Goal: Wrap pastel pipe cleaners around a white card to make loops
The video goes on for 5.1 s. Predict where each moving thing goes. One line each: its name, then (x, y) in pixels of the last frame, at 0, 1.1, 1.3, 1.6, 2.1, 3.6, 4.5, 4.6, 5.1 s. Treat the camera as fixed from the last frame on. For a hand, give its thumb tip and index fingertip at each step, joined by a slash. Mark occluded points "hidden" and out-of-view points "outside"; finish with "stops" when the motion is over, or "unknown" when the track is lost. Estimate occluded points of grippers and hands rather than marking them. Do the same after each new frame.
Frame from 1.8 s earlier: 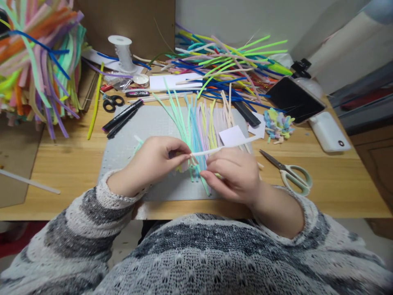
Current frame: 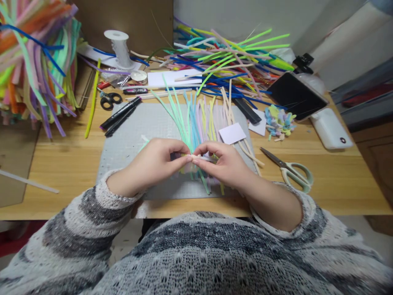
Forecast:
left hand: (193, 158)/(190, 163) (193, 158)/(189, 164) (191, 158)/(189, 164) (190, 158)/(189, 163) (191, 157)/(189, 163) (195, 153)/(192, 155) stops
right hand: (193, 161)/(194, 160) (193, 161)/(194, 161) (193, 161)/(194, 162) (193, 160)/(195, 163) (194, 159)/(196, 163) (196, 154)/(198, 151) (194, 154)/(195, 154) (194, 154)/(195, 154) (193, 155)/(194, 157)

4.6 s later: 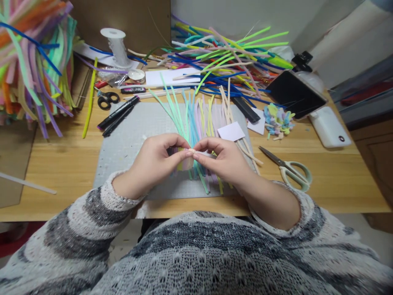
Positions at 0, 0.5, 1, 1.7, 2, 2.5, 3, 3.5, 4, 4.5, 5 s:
white pipe cleaner with pastel loops: (187, 157) (188, 158) (186, 160) (183, 158) (181, 154) (182, 147) (180, 145) (181, 147) (180, 146) (181, 147) (182, 149)
left hand: (193, 151)/(190, 153) (193, 152)/(190, 153) (190, 152)/(190, 154) (188, 149)/(185, 153) (186, 144)/(184, 146) (181, 139)/(181, 140) (180, 136)/(178, 137) (179, 137)/(178, 137) (178, 136)/(176, 137) (177, 138)/(177, 140) (179, 140)/(179, 142)
right hand: (192, 154)/(193, 154) (191, 155)/(193, 156) (193, 156)/(193, 156) (205, 159)/(203, 158) (195, 159)/(192, 159) (185, 164)/(192, 163) (189, 157)/(189, 156) (193, 150)/(193, 156) (191, 151)/(192, 160) (186, 157)/(190, 166) (185, 161)/(189, 163)

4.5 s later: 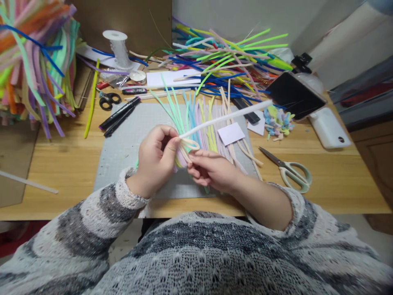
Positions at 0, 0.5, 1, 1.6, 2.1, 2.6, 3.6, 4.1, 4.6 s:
white pipe cleaner with pastel loops: (181, 147) (183, 149) (183, 148) (183, 149) (183, 149) (187, 156) (188, 164) (188, 166) (188, 160)
left hand: (178, 138)/(178, 140) (179, 140)/(179, 142) (178, 140)/(179, 140) (179, 140)/(180, 141) (179, 141)/(180, 141) (192, 148)/(190, 150) (196, 156)/(191, 157) (196, 157)/(193, 158) (192, 153)/(190, 156)
right hand: (187, 157)/(191, 166) (186, 161)/(189, 163) (186, 162)/(190, 166) (190, 158)/(190, 155) (188, 159)/(191, 164) (197, 154)/(192, 153) (196, 160)/(192, 160) (196, 161)/(193, 162) (195, 157)/(195, 158)

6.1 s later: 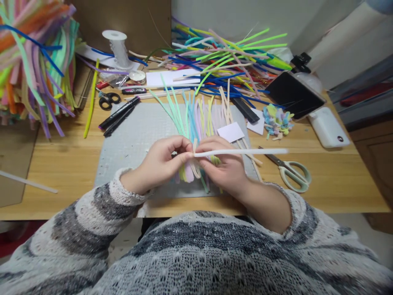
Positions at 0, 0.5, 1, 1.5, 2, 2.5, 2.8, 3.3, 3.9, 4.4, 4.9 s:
white pipe cleaner with pastel loops: (189, 162) (189, 159) (186, 164) (187, 161) (189, 160) (186, 153) (179, 150) (178, 150) (173, 146) (173, 146) (171, 144)
large scissors with pale green handles: (285, 166) (285, 166) (285, 166) (285, 166) (285, 166) (285, 166) (286, 166) (319, 172) (200, 178) (191, 171) (184, 165)
left hand: (194, 155)/(190, 158) (192, 151)/(190, 155) (197, 156)/(190, 149) (195, 149)/(192, 151) (195, 152)/(191, 158) (191, 149)/(190, 148) (183, 144)/(183, 144) (183, 144)/(181, 145) (175, 140)/(177, 139) (173, 141)/(176, 141) (171, 136)/(173, 136)
right hand: (198, 157)/(195, 155) (195, 154)/(192, 156) (194, 159)/(192, 162) (192, 153)/(193, 154) (195, 153)/(198, 156) (205, 158)/(200, 154) (290, 170)/(284, 168) (293, 189)/(282, 181) (217, 179)/(195, 202) (205, 173)/(188, 194) (196, 163)/(185, 187)

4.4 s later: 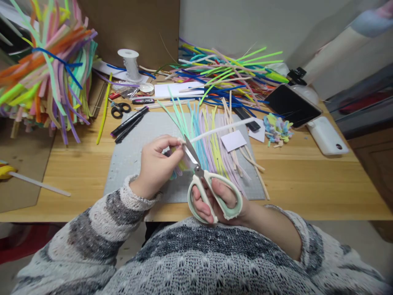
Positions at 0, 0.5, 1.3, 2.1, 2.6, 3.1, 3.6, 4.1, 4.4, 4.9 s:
white pipe cleaner with pastel loops: (182, 152) (179, 151) (184, 153) (193, 166) (192, 168) (196, 167) (195, 165) (194, 167) stops
large scissors with pale green handles: (203, 175) (198, 170) (293, 164) (289, 166) stops
left hand: (182, 148)/(185, 148) (180, 143)/(181, 143) (186, 146)/(185, 146) (197, 159)/(195, 159) (197, 161)/(195, 159) (195, 164)/(203, 163) (198, 162)/(198, 158) (198, 161)/(197, 163) stops
right hand: (213, 178)/(197, 197) (204, 169)/(193, 191) (284, 174)/(295, 183) (198, 162)/(195, 160) (198, 163)/(196, 163) (202, 161)/(201, 165) (201, 161)/(200, 162) (199, 163)/(199, 166) stops

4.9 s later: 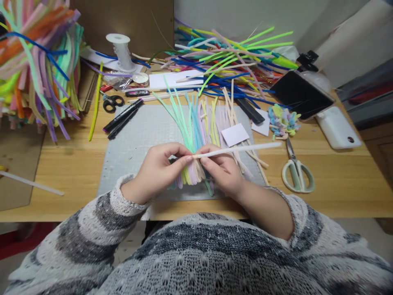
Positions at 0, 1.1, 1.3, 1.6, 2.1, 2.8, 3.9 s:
white pipe cleaner with pastel loops: (189, 165) (187, 160) (189, 157) (192, 153) (205, 140) (197, 145) (199, 147)
left hand: (194, 158)/(192, 162) (178, 162)/(178, 158) (182, 158)/(183, 155) (184, 154)/(184, 144) (154, 120)/(146, 111) (180, 140)/(190, 136) (169, 134)/(182, 132)
right hand: (197, 160)/(196, 164) (190, 164)/(188, 151) (188, 166)/(186, 155) (192, 161)/(190, 154) (211, 145)/(207, 136) (210, 141)/(205, 134) (215, 135)/(204, 136)

